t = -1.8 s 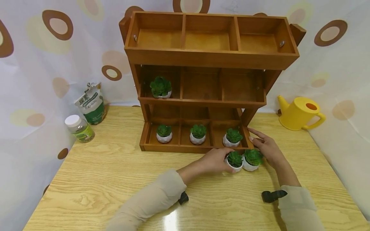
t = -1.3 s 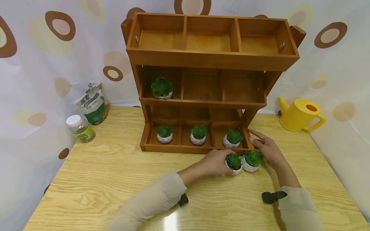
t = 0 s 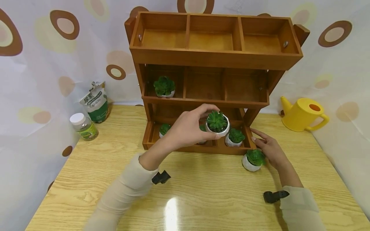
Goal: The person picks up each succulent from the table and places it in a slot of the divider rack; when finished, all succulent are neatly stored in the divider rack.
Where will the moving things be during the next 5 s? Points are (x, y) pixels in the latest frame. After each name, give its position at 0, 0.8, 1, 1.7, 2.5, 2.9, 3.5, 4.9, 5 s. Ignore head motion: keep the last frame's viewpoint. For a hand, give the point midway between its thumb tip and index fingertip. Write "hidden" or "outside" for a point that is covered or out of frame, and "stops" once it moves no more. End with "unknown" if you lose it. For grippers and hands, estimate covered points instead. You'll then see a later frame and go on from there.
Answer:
small succulent in white pot: (217, 124) (210, 85) (208, 85) (208, 87) (208, 90) stops
left hand: (223, 124) (214, 86) (214, 84) (213, 87) (213, 86) (213, 82) (221, 94) (245, 155) (245, 155)

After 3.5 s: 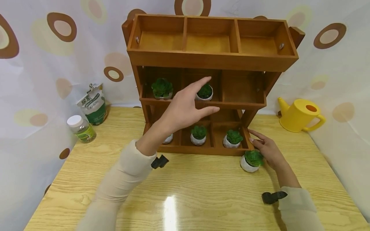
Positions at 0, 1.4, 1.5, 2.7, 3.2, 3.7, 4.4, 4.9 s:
leafy succulent in white pot: (251, 161) (251, 161) (251, 161) (255, 165) (251, 163) (243, 154) (242, 132) (243, 110)
left hand: (218, 95) (242, 156) (243, 156) (256, 161) (252, 160) (244, 151) (242, 130) (243, 110)

